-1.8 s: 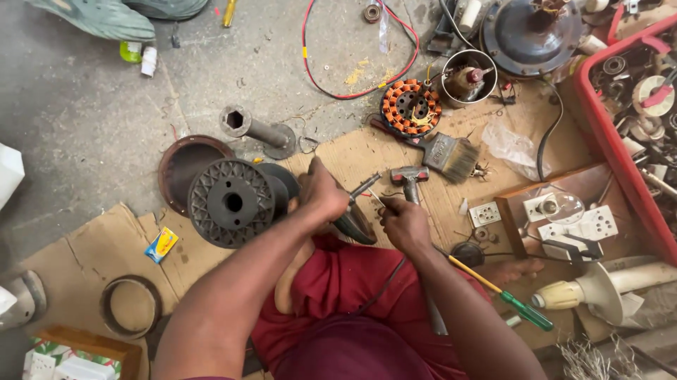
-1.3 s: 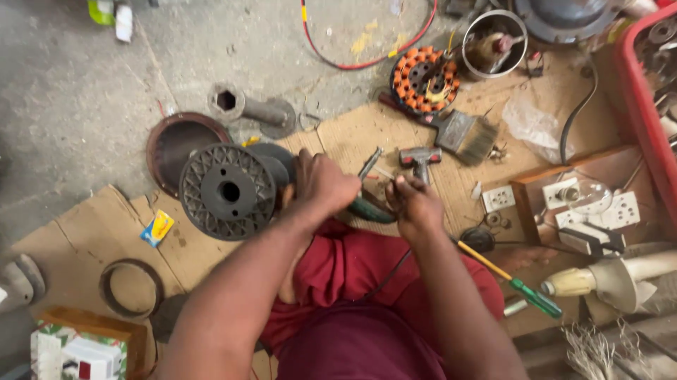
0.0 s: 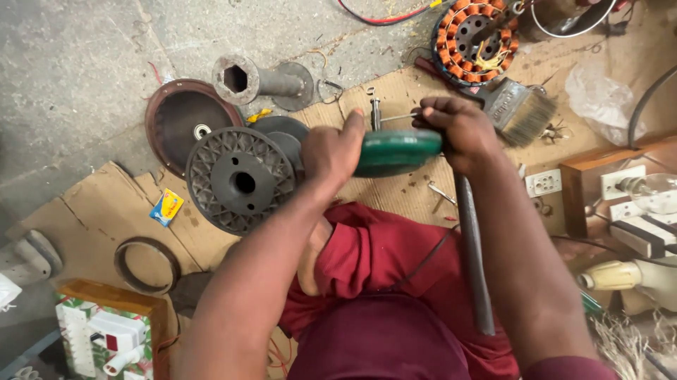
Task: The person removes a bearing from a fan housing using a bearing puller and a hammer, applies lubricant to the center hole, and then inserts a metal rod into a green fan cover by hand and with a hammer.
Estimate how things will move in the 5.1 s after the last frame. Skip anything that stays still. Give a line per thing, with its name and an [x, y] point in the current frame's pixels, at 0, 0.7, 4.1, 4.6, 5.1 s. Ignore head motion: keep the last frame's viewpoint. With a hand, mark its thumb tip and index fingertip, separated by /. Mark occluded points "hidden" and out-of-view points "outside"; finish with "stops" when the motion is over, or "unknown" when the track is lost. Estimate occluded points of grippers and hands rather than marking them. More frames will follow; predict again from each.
green fan cover: [394, 152] [395, 198] [348, 173] [380, 214] [346, 245]
thin metal rod: [398, 117] [411, 155] hidden [443, 231] [370, 262]
left hand: [360, 111]/[348, 143] [362, 175]/[361, 186] [349, 188]/[335, 180] [367, 239]/[356, 194] [332, 284]/[335, 228]
right hand: [430, 110]/[424, 104] [440, 159]/[442, 153] outside [463, 243]/[465, 226] [393, 278]/[388, 267]

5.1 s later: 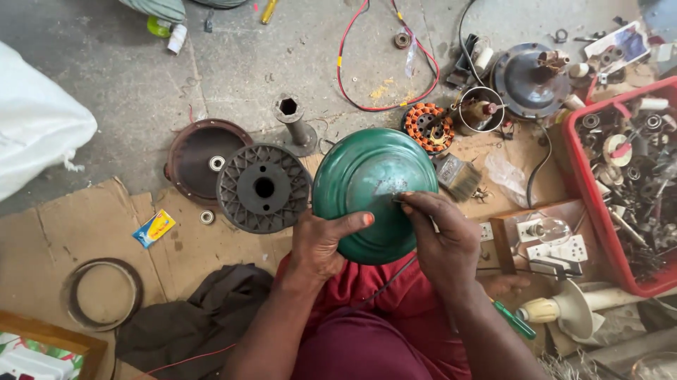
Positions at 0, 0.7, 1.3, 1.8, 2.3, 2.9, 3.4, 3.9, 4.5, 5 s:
green fan cover: [374, 194] [386, 170] [381, 148] [387, 148] [383, 162] [387, 173] [385, 177] [372, 184] [363, 222] [368, 214]
hammer with red-marked head: [470, 199] [470, 199] [472, 203] [440, 154] [412, 169] [407, 146] [449, 171] [435, 205] [442, 273] [442, 273]
thin metal rod: [396, 196] [396, 172] [391, 149] [396, 149] [393, 157] [400, 162] [397, 177] hidden hidden hidden
left hand: [367, 217]/[363, 190] [374, 187]/[372, 167] [374, 161]/[369, 149] [379, 162]/[375, 151] [376, 168]/[376, 161] [382, 176]/[381, 172] [379, 186]/[379, 177] [372, 188]/[369, 182] [372, 231]/[370, 228] [366, 226]/[366, 221]
right hand: [409, 208]/[408, 195] [451, 189]/[463, 169] [472, 219]/[467, 216] [449, 202]/[457, 178] [434, 213]/[449, 181] [436, 205]/[435, 192] [494, 215]/[498, 190] [446, 234]/[453, 224] [389, 125]/[389, 125] [413, 122]/[416, 132]

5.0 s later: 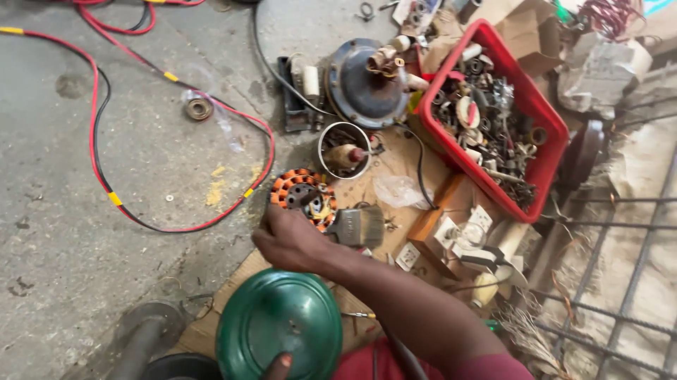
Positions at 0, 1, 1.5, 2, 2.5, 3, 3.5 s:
green fan cover: [279, 327] [279, 339] [281, 339] [283, 338] [282, 334] [271, 369] outside
left hand: [286, 347]/[282, 333] [274, 375]/[260, 341] [282, 373]/[269, 341] [284, 372]/[273, 341] outside/[261, 347] outside outside
right hand: [259, 232]/[270, 236] [341, 317]/[333, 303] [315, 340]/[304, 331] [309, 350]/[295, 343] [330, 289]/[317, 276] [323, 290]/[292, 292] [250, 319]/[227, 323]

